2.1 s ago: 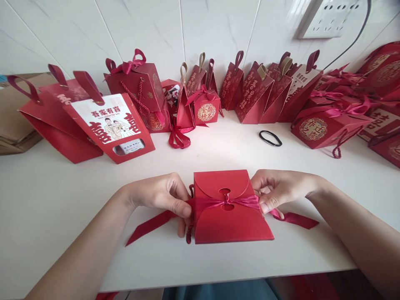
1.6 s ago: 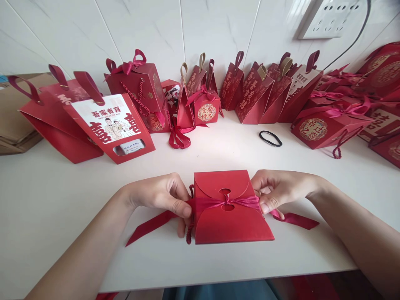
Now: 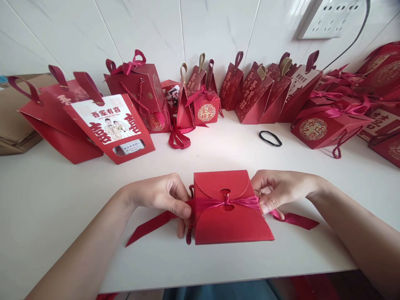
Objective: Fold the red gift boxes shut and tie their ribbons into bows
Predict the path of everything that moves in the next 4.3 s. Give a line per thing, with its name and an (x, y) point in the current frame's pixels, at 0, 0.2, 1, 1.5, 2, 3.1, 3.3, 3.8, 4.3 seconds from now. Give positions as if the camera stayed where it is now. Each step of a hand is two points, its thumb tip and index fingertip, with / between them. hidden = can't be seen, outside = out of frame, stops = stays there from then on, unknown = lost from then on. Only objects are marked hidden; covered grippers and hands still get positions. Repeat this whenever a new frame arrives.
red gift box with satin ribbon: (229, 208) (229, 208) (228, 207) (228, 207) (233, 210) (232, 218) (231, 217) (238, 212) (240, 211)
left hand: (195, 217)/(192, 233) (195, 218)/(192, 233) (196, 217)/(191, 233) (191, 216)/(183, 232) (192, 203)/(187, 204) (221, 165)/(218, 163) (214, 164)/(209, 166) (219, 184)/(222, 194) (231, 177)/(235, 199)
right hand: (261, 216)/(269, 211) (262, 217)/(270, 211) (261, 216)/(268, 212) (274, 214)/(287, 202) (269, 202)/(273, 204) (225, 187)/(218, 196) (226, 186)/(225, 196) (232, 179)/(230, 182) (238, 170)/(238, 175)

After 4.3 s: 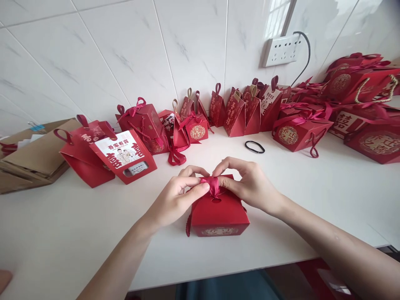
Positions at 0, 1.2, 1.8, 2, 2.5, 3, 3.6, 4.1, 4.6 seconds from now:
red gift box with satin ribbon: (218, 208) (217, 209) (218, 215) stops
left hand: (209, 183)/(215, 199) (194, 189)/(192, 207) (186, 204)/(187, 214) (199, 201)/(190, 213) (196, 205)/(190, 220) (196, 207)/(190, 217) (195, 208)/(211, 203) (196, 208)/(210, 199) (196, 207)/(218, 187)
right hand: (214, 177)/(215, 181) (235, 182)/(223, 189) (259, 210)/(244, 208) (256, 188)/(268, 221) (233, 200)/(251, 216) (226, 174)/(235, 183) (208, 176)/(210, 182) (230, 175)/(253, 203) (209, 163)/(219, 165)

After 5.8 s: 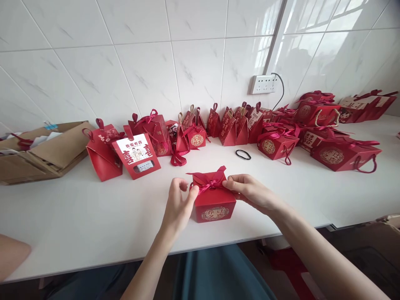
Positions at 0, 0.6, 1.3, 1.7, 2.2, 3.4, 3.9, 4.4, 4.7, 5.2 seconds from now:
red gift box with satin ribbon: (213, 197) (213, 199) (216, 199) (210, 189) (209, 179) stops
left hand: (195, 186)/(188, 187) (193, 188)/(184, 202) (207, 200)/(199, 189) (174, 170)/(171, 166) (202, 165)/(199, 158) (200, 180)/(209, 173) (195, 175)/(209, 172) (199, 173)/(210, 172) (201, 172)/(209, 171) (196, 173)/(193, 170)
right hand: (220, 185)/(230, 193) (228, 183)/(238, 194) (248, 176)/(235, 187) (251, 169)/(248, 186) (213, 162)/(212, 158) (224, 180)/(225, 186) (210, 197)/(206, 197) (209, 189)/(202, 190) (218, 194)/(209, 195) (219, 157)/(215, 152)

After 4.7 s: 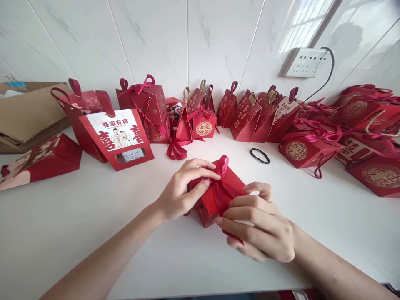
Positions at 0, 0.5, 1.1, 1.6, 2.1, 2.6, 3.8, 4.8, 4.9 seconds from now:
left hand: (208, 180)/(220, 181) (200, 182)/(196, 175) (199, 172)/(186, 186) (196, 191)/(193, 183) (204, 185)/(195, 183) (202, 181)/(190, 184) (192, 175)/(195, 177) (192, 182)/(198, 176) (191, 170)/(191, 174)
right hand: (237, 234)/(219, 228) (238, 161)/(230, 150) (238, 171)/(246, 182) (237, 174)/(251, 186) (234, 175)/(249, 188) stops

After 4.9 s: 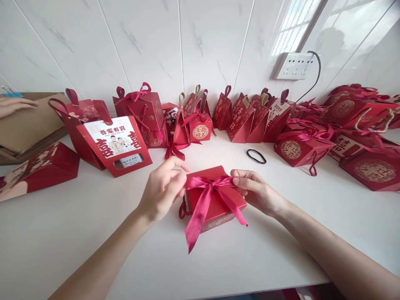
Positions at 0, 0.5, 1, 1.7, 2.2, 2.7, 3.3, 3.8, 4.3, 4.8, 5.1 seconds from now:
red gift box with satin ribbon: (214, 197) (214, 197) (214, 192) (214, 191) (214, 191) (215, 191) (214, 191) (214, 191) (215, 192) (215, 186) (215, 185)
left hand: (188, 174)/(189, 177) (197, 178)/(185, 192) (192, 171)/(178, 190) (198, 174)/(191, 180) (197, 175)/(182, 188) (194, 174)/(182, 188) (193, 175)/(180, 188) (194, 177)/(179, 187) (206, 180)/(199, 190) (204, 181)/(190, 190) (203, 183)/(190, 193)
right hand: (231, 179)/(244, 190) (231, 178)/(244, 190) (236, 169)/(249, 183) (232, 170)/(241, 182) (235, 171)/(248, 184) (234, 169)/(246, 182) (234, 166)/(248, 179) (242, 161)/(248, 176) (230, 217)/(223, 159) (223, 203)/(226, 156) (224, 200)/(226, 156)

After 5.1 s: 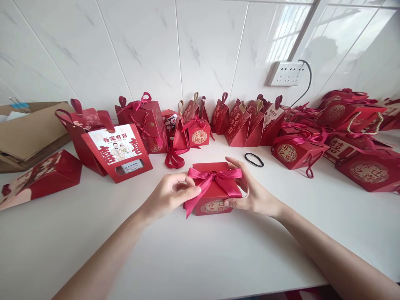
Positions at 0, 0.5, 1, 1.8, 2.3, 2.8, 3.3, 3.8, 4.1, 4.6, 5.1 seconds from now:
red gift box with satin ribbon: (214, 188) (213, 186) (210, 184) (209, 183) (209, 185) (211, 189) (206, 187) (207, 186) (202, 182) (200, 178) (202, 178)
left hand: (202, 187)/(190, 197) (203, 197)/(195, 212) (174, 174)/(173, 166) (206, 177)/(193, 167) (215, 187)/(195, 165) (215, 186)/(199, 167) (208, 186)/(196, 168) (208, 185)/(196, 166) (205, 186)/(191, 167) (186, 168)/(182, 173) (183, 166)/(182, 171)
right hand: (222, 203)/(224, 160) (221, 202)/(223, 159) (218, 207)/(225, 160) (205, 219)/(196, 215) (217, 227)/(202, 228) (214, 243)/(202, 244) (234, 195)/(244, 203) (238, 207)/(255, 216) (214, 172)/(232, 182) (222, 167)/(225, 182) unknown

